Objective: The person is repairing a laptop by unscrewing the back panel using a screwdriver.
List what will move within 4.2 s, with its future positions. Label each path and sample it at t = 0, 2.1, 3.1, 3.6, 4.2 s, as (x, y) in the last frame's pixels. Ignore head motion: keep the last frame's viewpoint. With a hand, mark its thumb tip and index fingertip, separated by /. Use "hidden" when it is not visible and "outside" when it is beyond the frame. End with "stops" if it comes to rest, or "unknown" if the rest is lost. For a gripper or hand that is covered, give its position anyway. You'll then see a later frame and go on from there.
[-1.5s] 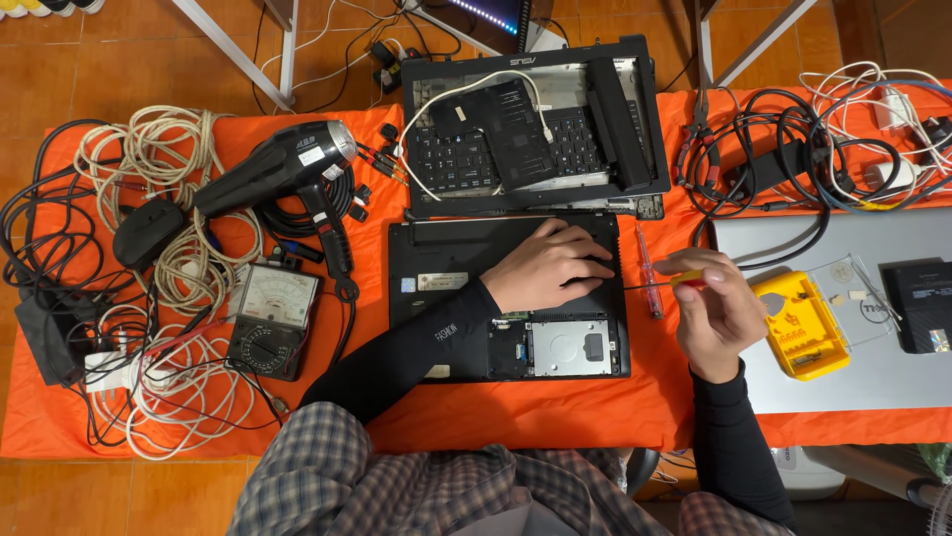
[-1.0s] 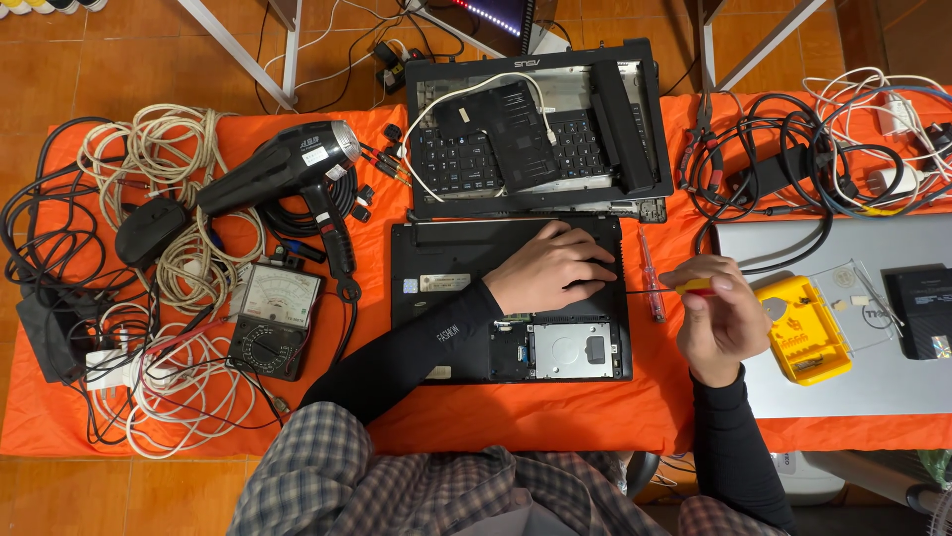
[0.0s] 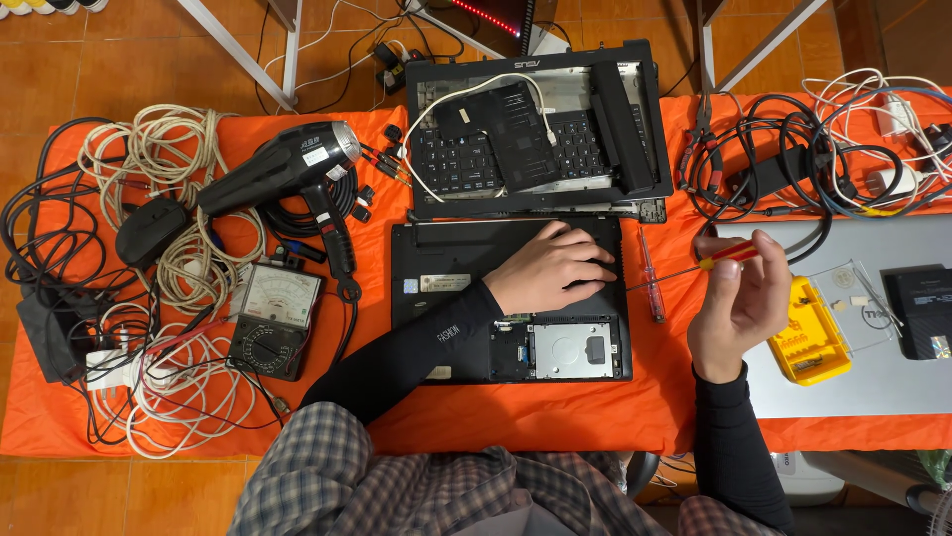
right hand: (726, 259)/(752, 237) (715, 269)/(741, 253) (716, 269)/(737, 251) (722, 273)/(742, 253) (721, 268)/(748, 255)

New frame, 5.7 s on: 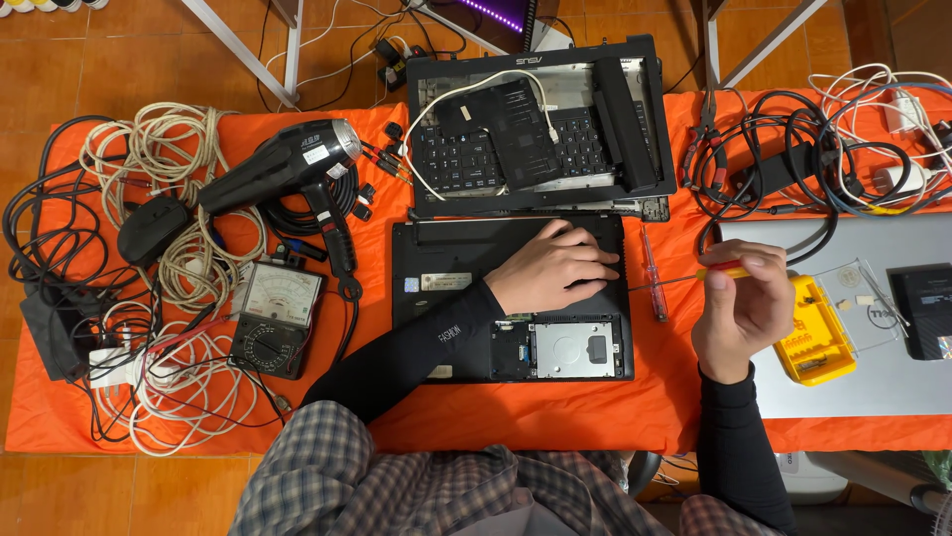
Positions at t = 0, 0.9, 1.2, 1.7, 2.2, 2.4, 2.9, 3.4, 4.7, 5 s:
left hand: (599, 287)/(608, 280) (593, 265)/(620, 243) (593, 262)/(621, 245) (593, 263)/(619, 247) (592, 266)/(621, 251) (591, 266)/(620, 252) (598, 266)/(622, 249) (603, 269)/(625, 246) (600, 266)/(626, 256) (599, 266)/(626, 254)
right hand: (713, 268)/(743, 256) (717, 271)/(744, 252) (712, 271)/(745, 247) (712, 271)/(756, 242) (713, 270)/(750, 243) (712, 269)/(747, 253) (717, 271)/(749, 245) (711, 273)/(747, 250) stops

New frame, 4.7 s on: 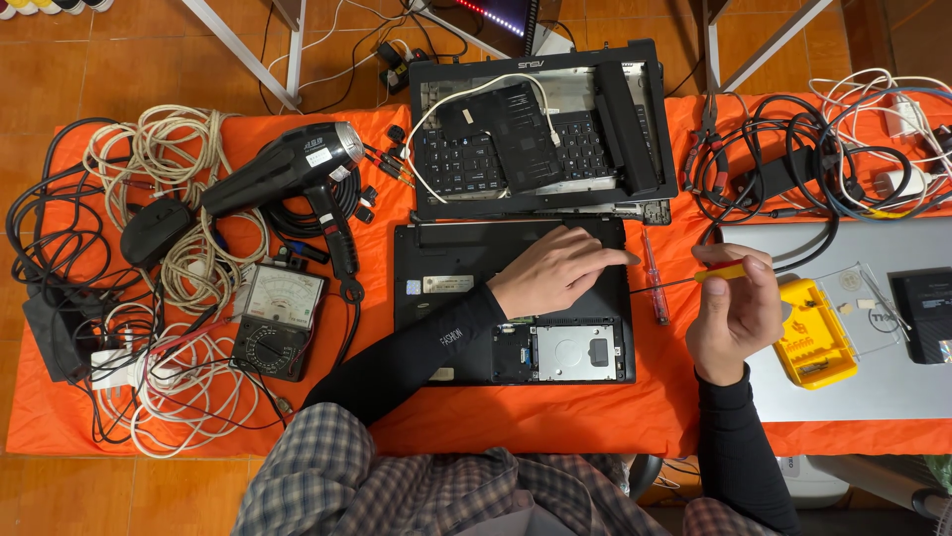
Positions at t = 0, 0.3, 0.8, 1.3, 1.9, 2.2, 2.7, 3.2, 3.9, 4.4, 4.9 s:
left hand: (601, 268)/(627, 258) (601, 268)/(628, 257) (597, 268)/(627, 256) (600, 264)/(627, 253) (600, 262)/(625, 254) (600, 264)/(627, 253) (597, 266)/(626, 253) (597, 267)/(625, 252) (598, 269)/(627, 256) (602, 267)/(630, 233) (606, 269)/(635, 232)

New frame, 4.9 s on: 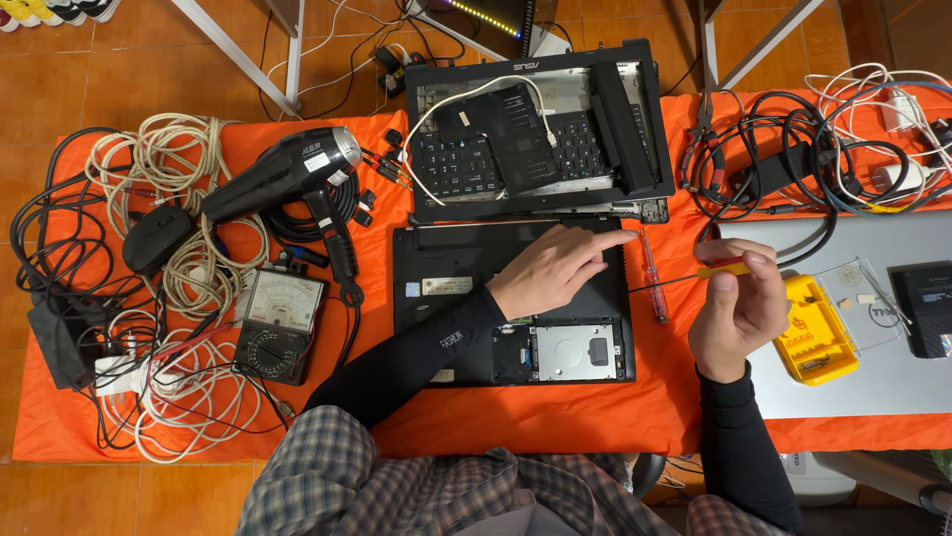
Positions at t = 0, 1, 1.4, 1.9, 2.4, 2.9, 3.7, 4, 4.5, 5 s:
left hand: (604, 269)/(632, 232) (601, 266)/(630, 245) (600, 266)/(629, 248) (597, 268)/(625, 253) stops

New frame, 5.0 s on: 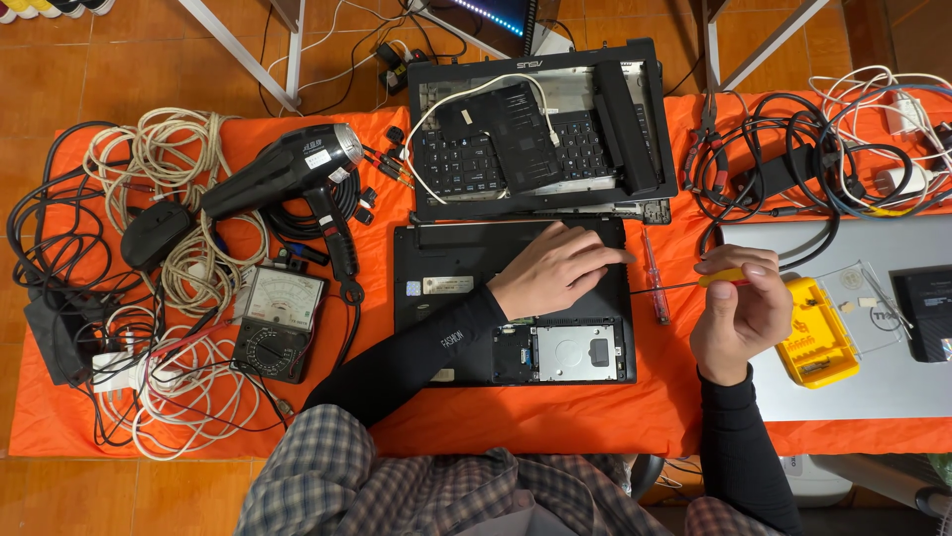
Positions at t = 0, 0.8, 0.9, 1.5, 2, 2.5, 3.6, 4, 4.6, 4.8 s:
yellow and red screwdriver: (708, 280) (710, 276) (709, 277) (707, 279) (704, 284) (706, 282) (704, 287) (680, 281) (690, 284) (686, 286)
left hand: (599, 268)/(627, 257) (598, 265)/(624, 251) (598, 265)/(623, 252) (581, 263)/(618, 261) (605, 273)/(623, 253) (604, 271)/(623, 252) (605, 273)/(625, 254) (645, 316)/(657, 283) (628, 304)/(639, 271) (601, 298)/(606, 260)
right hand: (715, 283)/(745, 261) (716, 283)/(773, 250) (717, 284)/(768, 249) (718, 283)/(747, 257) (704, 283)/(743, 264) (717, 282)/(744, 262) (708, 286)/(738, 269) (682, 285)/(711, 262) (692, 285)/(723, 258) (684, 284)/(707, 267)

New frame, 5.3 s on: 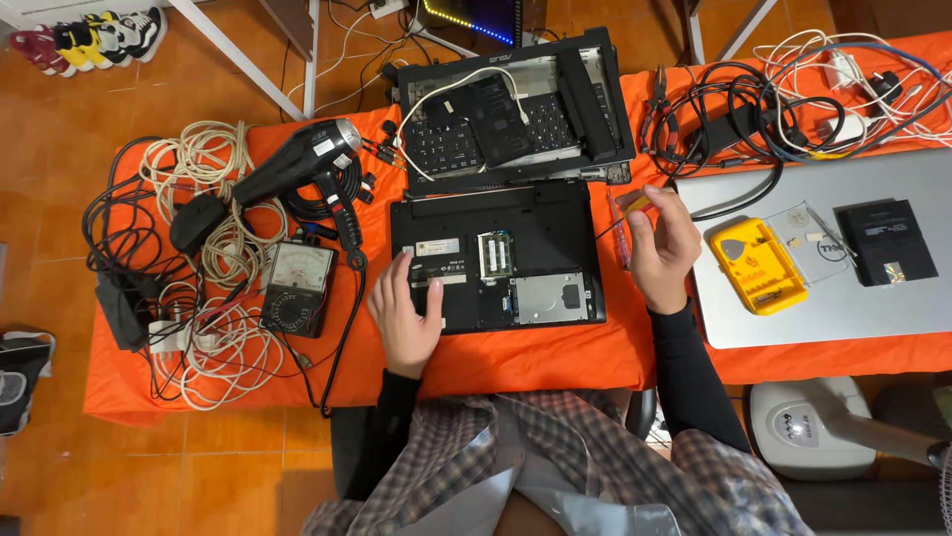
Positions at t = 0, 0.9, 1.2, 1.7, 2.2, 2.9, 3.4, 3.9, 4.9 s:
yellow and red screwdriver: (628, 213) (680, 204) (862, 230) outside (934, 306) (922, 306) (898, 300) (791, 250) (597, 157)
left hand: (437, 284)/(406, 254) (421, 272)/(404, 247) (422, 252)/(395, 229) (443, 250)/(409, 227) (424, 253)/(396, 232) (424, 254)/(397, 235) (444, 255)/(410, 227) (407, 197)/(390, 168) (390, 162)/(395, 137)
right hand: (629, 214)/(643, 188) (696, 206)/(730, 186) (893, 233)/outside outside outside outside outside/(930, 329) unknown

